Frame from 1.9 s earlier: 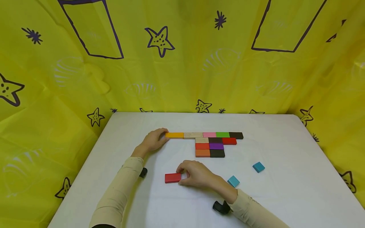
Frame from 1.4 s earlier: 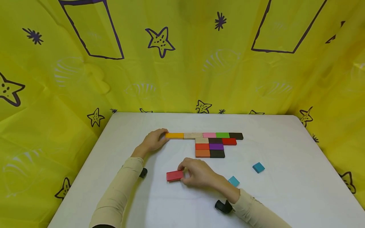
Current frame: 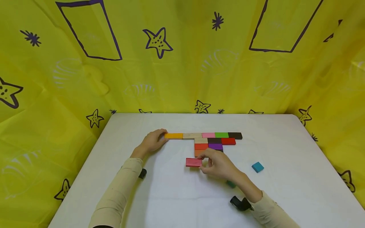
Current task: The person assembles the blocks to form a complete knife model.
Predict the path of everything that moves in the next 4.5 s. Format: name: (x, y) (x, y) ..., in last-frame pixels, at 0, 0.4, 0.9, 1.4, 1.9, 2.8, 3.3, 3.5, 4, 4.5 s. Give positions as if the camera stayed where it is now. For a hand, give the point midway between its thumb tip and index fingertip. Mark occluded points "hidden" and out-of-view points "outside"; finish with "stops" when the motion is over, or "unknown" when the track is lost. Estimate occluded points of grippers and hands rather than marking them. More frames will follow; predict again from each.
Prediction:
red rectangular block: (194, 163) (204, 160) (213, 157) (222, 155) (230, 153) (232, 151) (231, 149) stops
right hand: (202, 165) (212, 162) (222, 160) (231, 158) (239, 156) (240, 153) (239, 151) (239, 151) stops

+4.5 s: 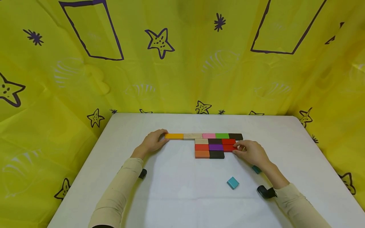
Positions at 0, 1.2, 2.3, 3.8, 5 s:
small blue square block: (257, 169) (257, 169) (257, 169) (247, 156) (242, 146)
right hand: (237, 150) (250, 160) (261, 170) (252, 158) (246, 147)

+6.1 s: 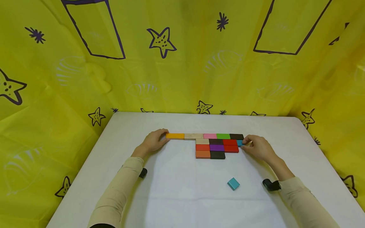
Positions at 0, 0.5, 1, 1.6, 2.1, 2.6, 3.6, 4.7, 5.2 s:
small turquoise square block: (233, 184) (233, 184) (233, 184) (233, 184) (233, 184) (234, 184) (232, 172) (230, 159) hidden
right hand: (246, 146) (246, 146) (244, 154) (241, 168) (240, 180) (239, 185) (238, 174) (236, 161) unknown

